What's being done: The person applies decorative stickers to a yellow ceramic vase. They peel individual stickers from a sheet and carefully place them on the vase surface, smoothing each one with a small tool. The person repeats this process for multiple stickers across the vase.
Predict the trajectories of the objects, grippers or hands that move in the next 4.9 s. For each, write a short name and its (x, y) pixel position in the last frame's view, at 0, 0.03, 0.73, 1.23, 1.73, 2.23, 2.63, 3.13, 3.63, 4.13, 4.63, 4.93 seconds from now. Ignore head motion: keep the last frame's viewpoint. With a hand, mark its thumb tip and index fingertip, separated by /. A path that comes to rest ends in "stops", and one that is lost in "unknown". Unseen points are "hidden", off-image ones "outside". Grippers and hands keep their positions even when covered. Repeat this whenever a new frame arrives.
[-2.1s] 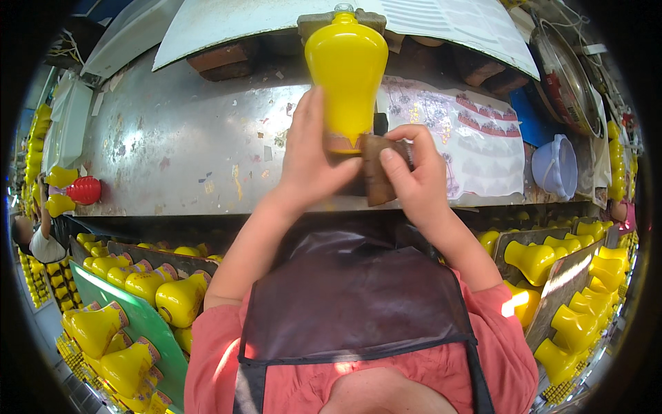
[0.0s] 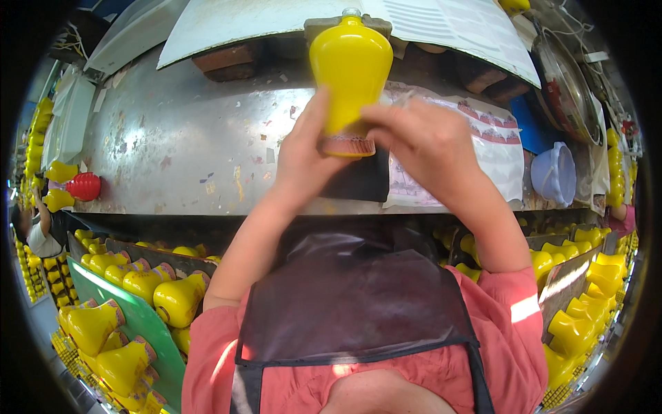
yellow ceramic vase: (351, 83) (350, 82) (345, 77) (350, 79) (354, 84) (354, 82) (342, 73) (335, 72) (344, 74) (352, 84) stops
brown flat scraper: (370, 126) (359, 138) (381, 108) (352, 177) (348, 162) (378, 122) (393, 104) (371, 93) (389, 93) (357, 178) (352, 156) (337, 160)
left hand: (358, 151)/(325, 84) (357, 152)/(323, 84) (345, 142)/(313, 83) (350, 152)/(318, 87) (351, 153)/(341, 106) (358, 149)/(339, 89) (331, 132)/(316, 83) (302, 130)/(318, 97) (340, 135)/(337, 97) (346, 150)/(324, 97) (333, 156)/(333, 106) (327, 152)/(332, 108)
right hand: (372, 139)/(364, 118) (370, 144)/(359, 123) (387, 104)/(385, 76) (376, 166)/(377, 151) (377, 181)/(358, 162) (388, 125)/(386, 97) (393, 109)/(396, 79) (374, 94)/(387, 72) (384, 106)/(400, 86) (370, 176)/(370, 168) (382, 178)/(365, 165) (357, 192)/(334, 172)

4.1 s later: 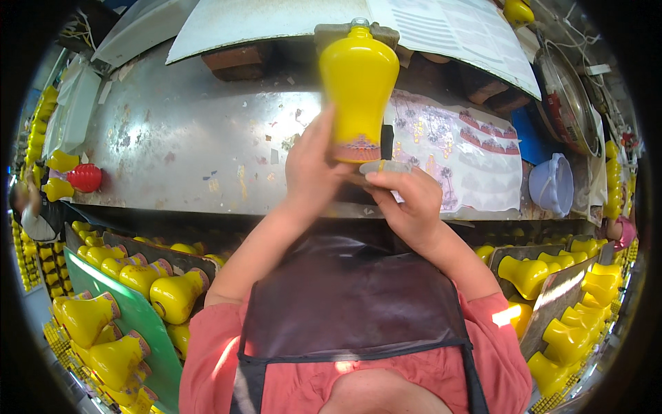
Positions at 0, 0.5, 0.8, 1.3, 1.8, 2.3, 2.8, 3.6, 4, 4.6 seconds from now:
brown flat scraper: (360, 181) (356, 159) (341, 163) (397, 143) (393, 139) (342, 156) (388, 132) (399, 147) (481, 183) (478, 163)
left hand: (350, 154)/(331, 101) (337, 159)/(339, 111) (331, 155)/(338, 112) (364, 91)/(325, 56) (359, 96)/(346, 64) (350, 92)/(328, 57) (339, 88)/(330, 61) (364, 114)/(334, 69) (354, 109)/(316, 65) (348, 99)/(329, 68)
right hand: (372, 181)/(373, 172) (385, 182)/(368, 169) (360, 194)/(339, 174) (396, 149)/(405, 128) (396, 142)/(407, 123) (361, 193)/(337, 173) (388, 136)/(388, 114) (396, 94)/(397, 65) (481, 141)/(475, 143) (439, 222)/(441, 207)

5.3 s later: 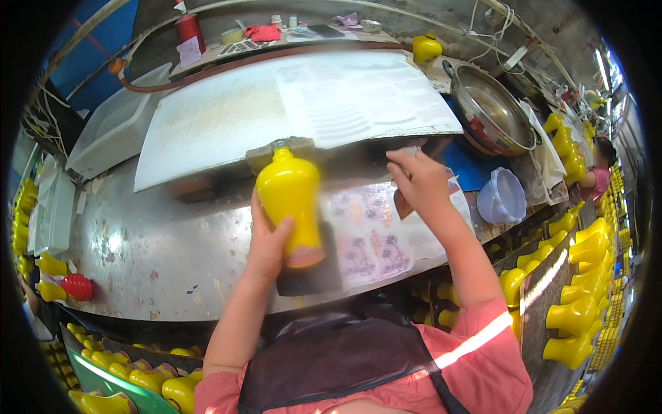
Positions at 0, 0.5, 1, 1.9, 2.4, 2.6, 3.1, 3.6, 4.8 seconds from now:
brown flat scraper: (402, 203) (372, 171) (385, 163) (404, 152) (469, 99) (503, 102) (567, 142) (480, 149) (458, 159)
white translucent cover sheet: (359, 96) (359, 96) (356, 95) (389, 83) (435, 64) (461, 57) (528, 77) (551, 156) (551, 156)
right hand: (392, 167)/(391, 154) (354, 140)/(354, 137) (360, 143)/(358, 141) (391, 121)/(402, 115) (472, 73)/(462, 61) (503, 77)/(495, 64) (570, 117)/(569, 105) (477, 118)/(474, 117) (453, 131)/(454, 128)

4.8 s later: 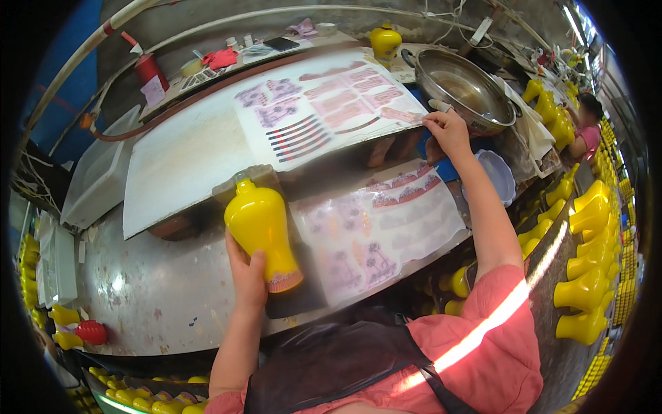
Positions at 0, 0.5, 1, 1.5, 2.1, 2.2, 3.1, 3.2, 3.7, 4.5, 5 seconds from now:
brown flat scraper: (434, 150) (466, 114) (483, 100) (497, 88) (348, 158) (335, 164) (317, 214) (316, 218) (309, 237) (321, 277) (322, 279)
calligraphy decal sticker: (403, 116) (429, 101) (473, 99) (462, 83) (285, 183) (270, 173) (270, 226) (272, 225) (272, 222) (273, 225) (276, 226)
left hand: (261, 250)/(235, 220) (261, 251)/(235, 222) (261, 261)/(234, 230) (272, 255)/(225, 220) (278, 242)/(242, 208) (279, 242)/(238, 208) (251, 210)/(237, 190) (251, 218)/(231, 196) (264, 239)/(233, 212) (260, 244)/(225, 208) (271, 261)/(237, 226)
right hand: (424, 122)/(425, 119) (445, 87)/(445, 89) (481, 89)/(483, 88) (469, 71)/(471, 74) (281, 150)/(292, 150) (264, 151)/(270, 150) (306, 290)/(293, 279) (312, 274)/(290, 267) (277, 199)/(262, 174) (294, 246)/(300, 195) (287, 251)/(297, 195)

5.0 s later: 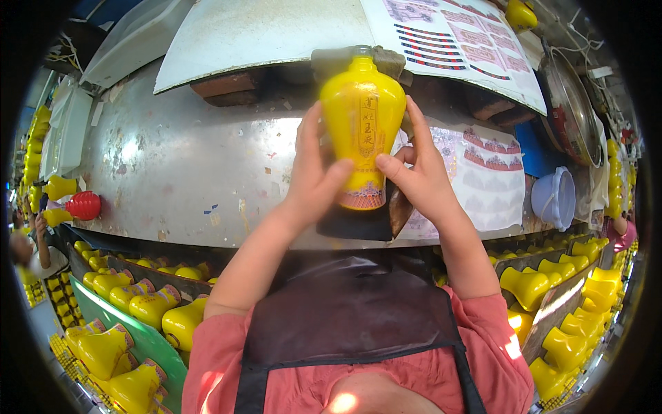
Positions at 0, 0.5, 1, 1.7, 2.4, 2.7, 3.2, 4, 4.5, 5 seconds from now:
brown flat scraper: (399, 209) (401, 184) (411, 170) (410, 173) (411, 176) (410, 178) (402, 174) (404, 210) (407, 206) (393, 208)
left hand: (350, 164)/(316, 108) (366, 162)/(318, 89) (375, 162)/(330, 88) (378, 152)/(364, 81) (376, 153)/(357, 83) (375, 155)/(346, 80) (378, 157)/(320, 85) (344, 156)/(317, 106) (351, 146)/(317, 93) (368, 143)/(377, 95)
right hand: (377, 161)/(405, 103) (389, 134)/(378, 88) (383, 121)/(363, 84) (386, 133)/(371, 83) (381, 135)/(371, 81) (387, 129)/(376, 79) (369, 113)/(379, 73) (382, 166)/(404, 104) (383, 147)/(397, 106) (375, 145)/(401, 97)

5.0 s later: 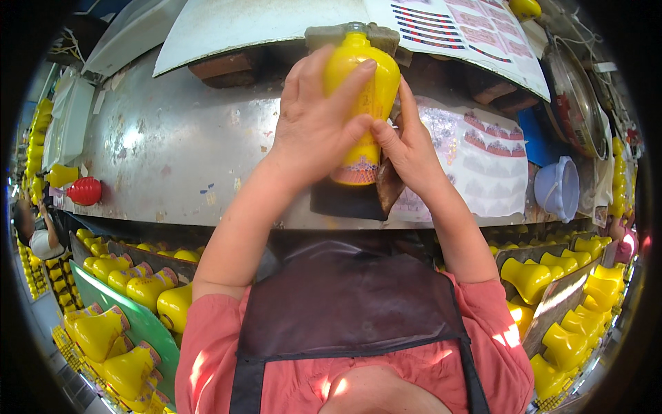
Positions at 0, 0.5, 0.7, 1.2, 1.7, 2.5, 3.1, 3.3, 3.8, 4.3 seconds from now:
brown flat scraper: (389, 186) (398, 187) (396, 188) (394, 188) (407, 157) (402, 128) (395, 127) (417, 141) (396, 191) (394, 191)
left hand: (363, 119)/(370, 70) (345, 126)/(313, 70) (348, 129)/(312, 76) (345, 126)/(309, 75) (356, 130)/(310, 69) (371, 130)/(313, 72) (368, 126)/(311, 67) (344, 119)/(308, 74) (347, 130)/(308, 81) (347, 129)/(307, 81)
right hand: (370, 121)/(398, 75) (377, 127)/(395, 83) (371, 131)/(395, 85) (371, 132)/(394, 85) (387, 98)/(400, 63) (371, 55)/(379, 52) (365, 55)/(381, 53) (400, 73)/(398, 62) (373, 130)/(390, 87) (371, 132)/(389, 89)

